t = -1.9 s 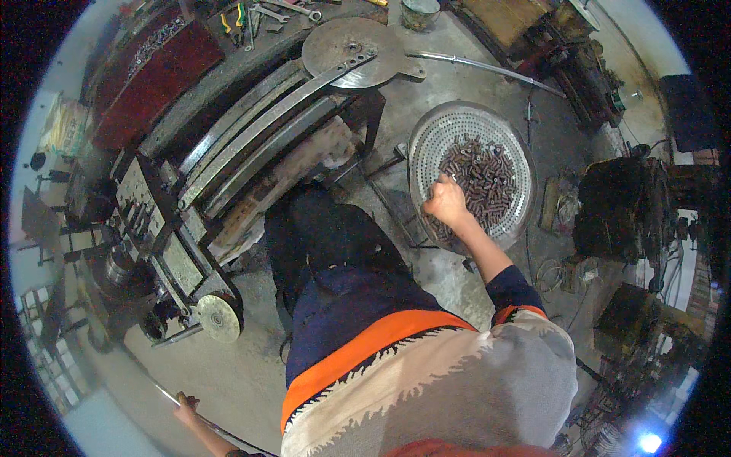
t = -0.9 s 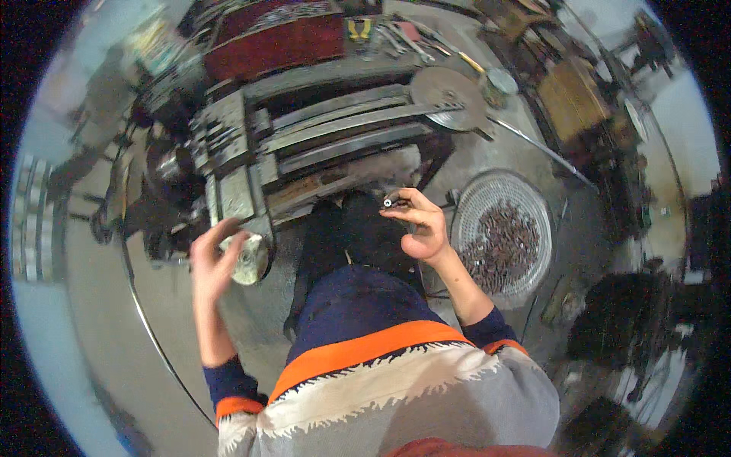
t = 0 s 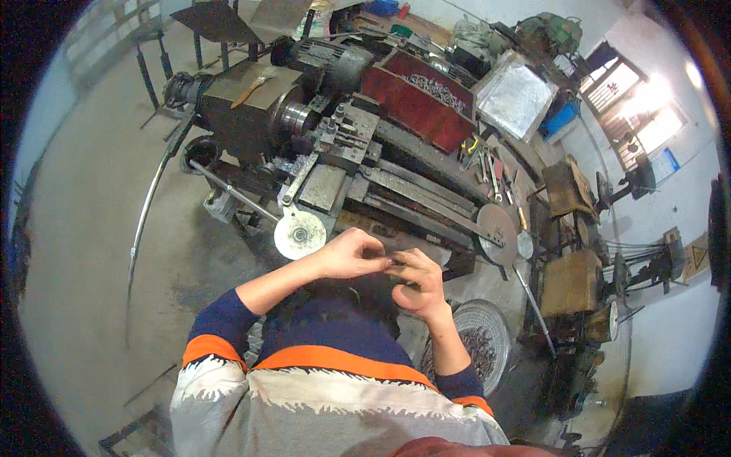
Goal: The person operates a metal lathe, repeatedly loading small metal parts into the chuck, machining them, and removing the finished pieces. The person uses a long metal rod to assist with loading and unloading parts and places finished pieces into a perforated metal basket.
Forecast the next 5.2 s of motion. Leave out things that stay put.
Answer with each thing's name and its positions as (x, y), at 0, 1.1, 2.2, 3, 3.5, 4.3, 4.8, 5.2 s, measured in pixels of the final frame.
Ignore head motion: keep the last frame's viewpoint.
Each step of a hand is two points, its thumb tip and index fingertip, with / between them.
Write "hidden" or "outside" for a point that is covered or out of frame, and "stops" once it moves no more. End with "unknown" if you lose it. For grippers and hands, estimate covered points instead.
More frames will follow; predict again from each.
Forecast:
long steel collet lever: (150, 200) (153, 183) (135, 166) (147, 156) (179, 109) stops
steel feed lever with bright disc: (238, 194) (238, 194) (238, 194) (238, 194) (238, 194) (238, 194) (244, 200) (242, 211)
steel feed lever with dark disc: (536, 308) (536, 308) (536, 308) (536, 308) (535, 307) (534, 305) (533, 312) (513, 318)
small cylindrical metal part: (389, 258) (317, 130) hidden hidden (315, 126) stops
left hand: (387, 264)/(377, 261) (148, 244)/(140, 246) (106, 212)/(103, 209) (105, 201)/(100, 202) (167, 194)/(167, 191) (195, 211)/(196, 205) (205, 163)/(205, 172) (204, 171)/(204, 174)
right hand: (401, 288)/(391, 269) (325, 137)/(323, 131) (308, 140)/(316, 134) (326, 84)/(327, 78) (486, 175)/(480, 164) (520, 301)/(527, 288) (522, 308)/(530, 305) (508, 324)/(513, 324)

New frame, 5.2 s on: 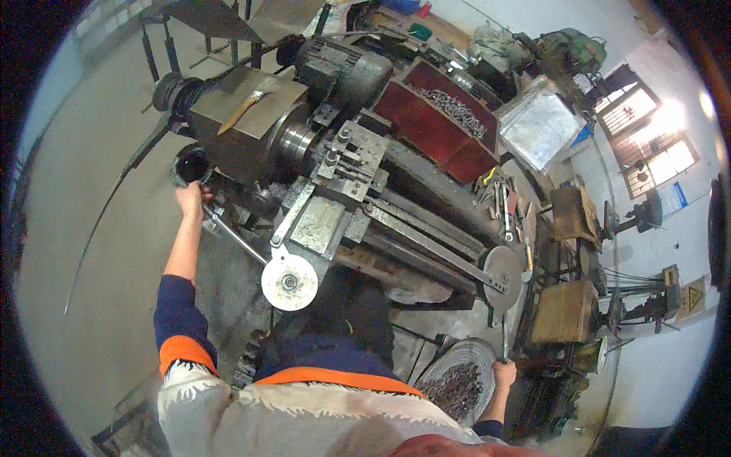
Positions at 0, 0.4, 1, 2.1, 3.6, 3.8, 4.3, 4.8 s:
long steel collet lever: (119, 185) (119, 185) (119, 185) (119, 185) (119, 185) (119, 185) (111, 180) (123, 227)
steel feed lever with bright disc: (234, 234) (235, 234) (233, 232) (212, 273) (206, 286) stops
steel feed lever with dark disc: (505, 360) (503, 364) (500, 361) (504, 357) (531, 345) stops
lathe carriage with tool block: (349, 166) (351, 167) (350, 165) (344, 177) stops
left hand: (196, 182)/(197, 185) (198, 181)/(197, 184) (194, 181)/(195, 186) (154, 253)/(151, 252) (214, 214)/(209, 214) (207, 219)/(203, 212) (140, 180)/(137, 176) (133, 249)/(123, 262)
right hand: (499, 363)/(504, 362) (497, 368)/(503, 372) (493, 354)/(502, 354) (500, 355)/(504, 362) (481, 354)/(487, 349) (485, 340)/(489, 333) (387, 167)/(379, 149) (317, 150)/(322, 147)

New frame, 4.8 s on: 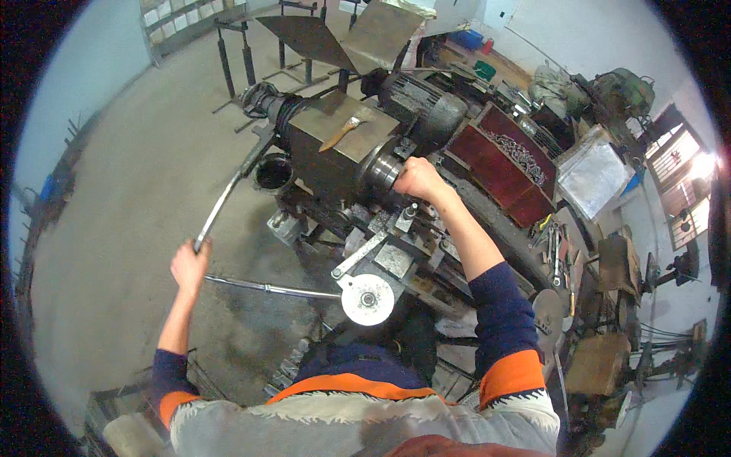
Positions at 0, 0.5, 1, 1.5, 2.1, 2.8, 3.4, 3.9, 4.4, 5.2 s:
long steel collet lever: (212, 217) (218, 213) (218, 213) (221, 209) (180, 188) (214, 173) stops
steel feed lever with bright disc: (274, 289) (274, 289) (274, 289) (274, 289) (274, 289) (274, 289) (274, 289) (279, 286) (279, 284) (280, 272)
steel feed lever with dark disc: (562, 385) (562, 385) (562, 385) (562, 385) hidden hidden hidden (560, 378) (540, 393) (532, 397)
small cylindrical metal part: (401, 179) (380, 190) (399, 226) (403, 184) stops
left hand: (207, 239)/(192, 248) (314, 190)/(323, 200) (396, 224)/(390, 234) (206, 219)/(200, 216) (160, 206)/(160, 205) (268, 222)/(263, 214) (250, 223)/(249, 214) (217, 251)/(217, 254) (211, 245)/(212, 246) (217, 227)/(217, 228)
right hand: (402, 183)/(406, 180) (402, 226)/(383, 200) (409, 251)/(398, 233) (405, 192)/(404, 185) (407, 188)/(413, 185) (446, 249)/(438, 223) (449, 339)/(456, 309) (553, 371)/(562, 364) (536, 393)/(540, 395) (524, 404)/(529, 410)

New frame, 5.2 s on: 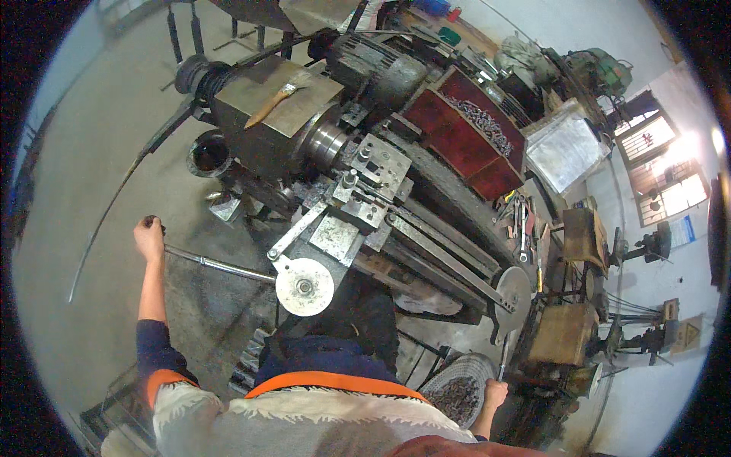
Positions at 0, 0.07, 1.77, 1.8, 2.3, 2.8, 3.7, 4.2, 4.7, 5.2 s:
long steel collet lever: (131, 170) (131, 170) (131, 170) (131, 170) (131, 170) (131, 170) (137, 180) (151, 187) (151, 181) (157, 163)
steel feed lever with bright disc: (217, 264) (216, 265) (243, 227) (241, 228) (240, 218) stops
steel feed lever with dark disc: (500, 377) (500, 377) (521, 363) (524, 361) (524, 365) (524, 374) stops
lathe carriage with tool block: (369, 183) (369, 183) (377, 169) (376, 169) (383, 173) stops
small cylindrical metal part: (347, 152) (347, 152) (347, 152) (347, 152) (347, 152) (347, 152) (335, 149) (427, 139) hidden hidden
left hand: (154, 219)/(155, 220) (154, 218)/(155, 220) (205, 166)/(197, 167) (204, 167)/(197, 167) (196, 185)/(192, 186) (226, 203)/(222, 202) (134, 208)/(119, 203) (153, 216)/(156, 214) (149, 202)/(149, 202) (150, 188)/(157, 179)
right hand: (493, 381)/(498, 386) (493, 381)/(498, 386) (517, 356)/(522, 361) (520, 352)/(525, 357) (515, 363)/(527, 358) (516, 353)/(520, 350) (339, 167)/(344, 156) (417, 154)/(422, 149) (499, 272)/(505, 254) (462, 388)/(465, 385)

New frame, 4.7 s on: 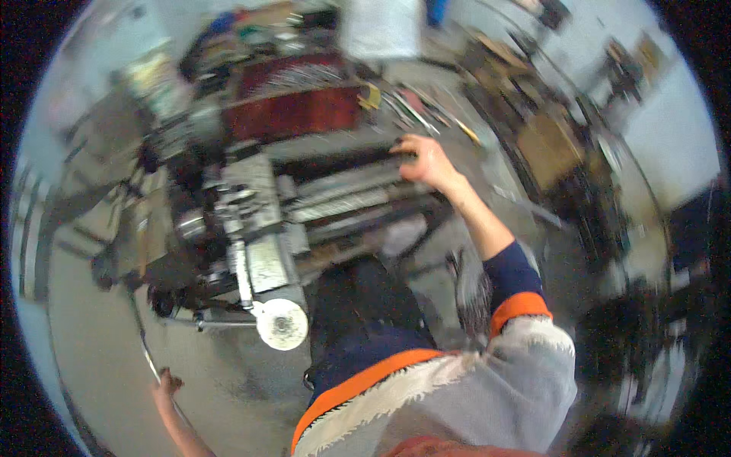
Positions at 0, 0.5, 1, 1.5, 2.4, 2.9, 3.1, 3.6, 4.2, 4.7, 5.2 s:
long steel collet lever: (148, 356) (141, 342) (150, 348) (155, 378) (155, 378) (159, 370) (162, 374) (126, 371) (135, 363) stops
small cylindrical metal part: hidden (501, 268) (495, 262) (319, 231) (232, 219) (226, 209) (230, 206) (236, 200) (224, 208) (220, 213) (220, 213)
left hand: (164, 369)/(165, 369) (155, 360)/(154, 351) (167, 371)/(158, 371) (303, 241)/(293, 242) (202, 303)/(195, 297) (187, 398)/(183, 404) (184, 397)/(179, 399) (132, 398)/(132, 398) (150, 381)/(143, 379) (196, 326)/(194, 323) (172, 322)/(174, 322)
right hand: (407, 168)/(399, 150) (498, 270)/(499, 266) (492, 256)/(497, 254) (343, 266)/(318, 249) (250, 243)/(235, 239) (229, 220)/(224, 215) (229, 219)/(222, 213) (231, 216)/(227, 209) (230, 220)/(216, 213) (450, 209)/(444, 197) (520, 210)/(525, 194)

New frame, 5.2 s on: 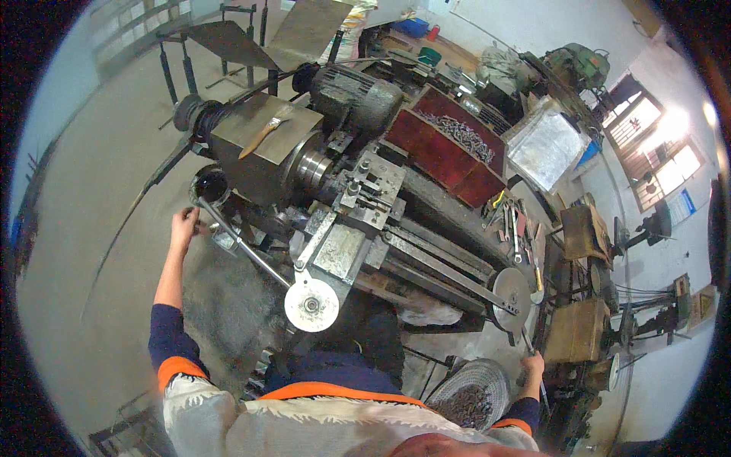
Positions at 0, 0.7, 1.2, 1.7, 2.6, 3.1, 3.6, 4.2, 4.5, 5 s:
long steel collet lever: (137, 202) (137, 202) (137, 202) (137, 202) (137, 202) (137, 202) (137, 202) (137, 202) (143, 192) (157, 238)
steel feed lever with bright disc: (243, 244) (244, 253) (243, 250) (232, 259) (219, 288) (217, 303) (223, 303) stops
steel feed lever with dark disc: (536, 366) (513, 381) (511, 381) (536, 368) (514, 371) (541, 356) (541, 362) stops
lathe carriage with tool block: (371, 192) (368, 190) (367, 190) (367, 195) (361, 205) stops
left hand: (199, 210)/(199, 211) (211, 200)/(201, 198) (210, 200)/(200, 196) (190, 222)/(186, 220) (169, 268)/(165, 266) (159, 288)/(158, 290) (215, 236)/(207, 228) (219, 239)/(216, 234) (154, 199)/(151, 191) (159, 262)/(149, 274)
right hand: (525, 361)/(537, 351) (508, 386)/(513, 389) (503, 385)/(509, 389) (528, 355)/(534, 359) (508, 374)/(512, 379) (531, 355)/(538, 356) (487, 371)/(497, 367) (507, 305)/(512, 293) (397, 193)/(393, 176) (330, 181)/(336, 176)

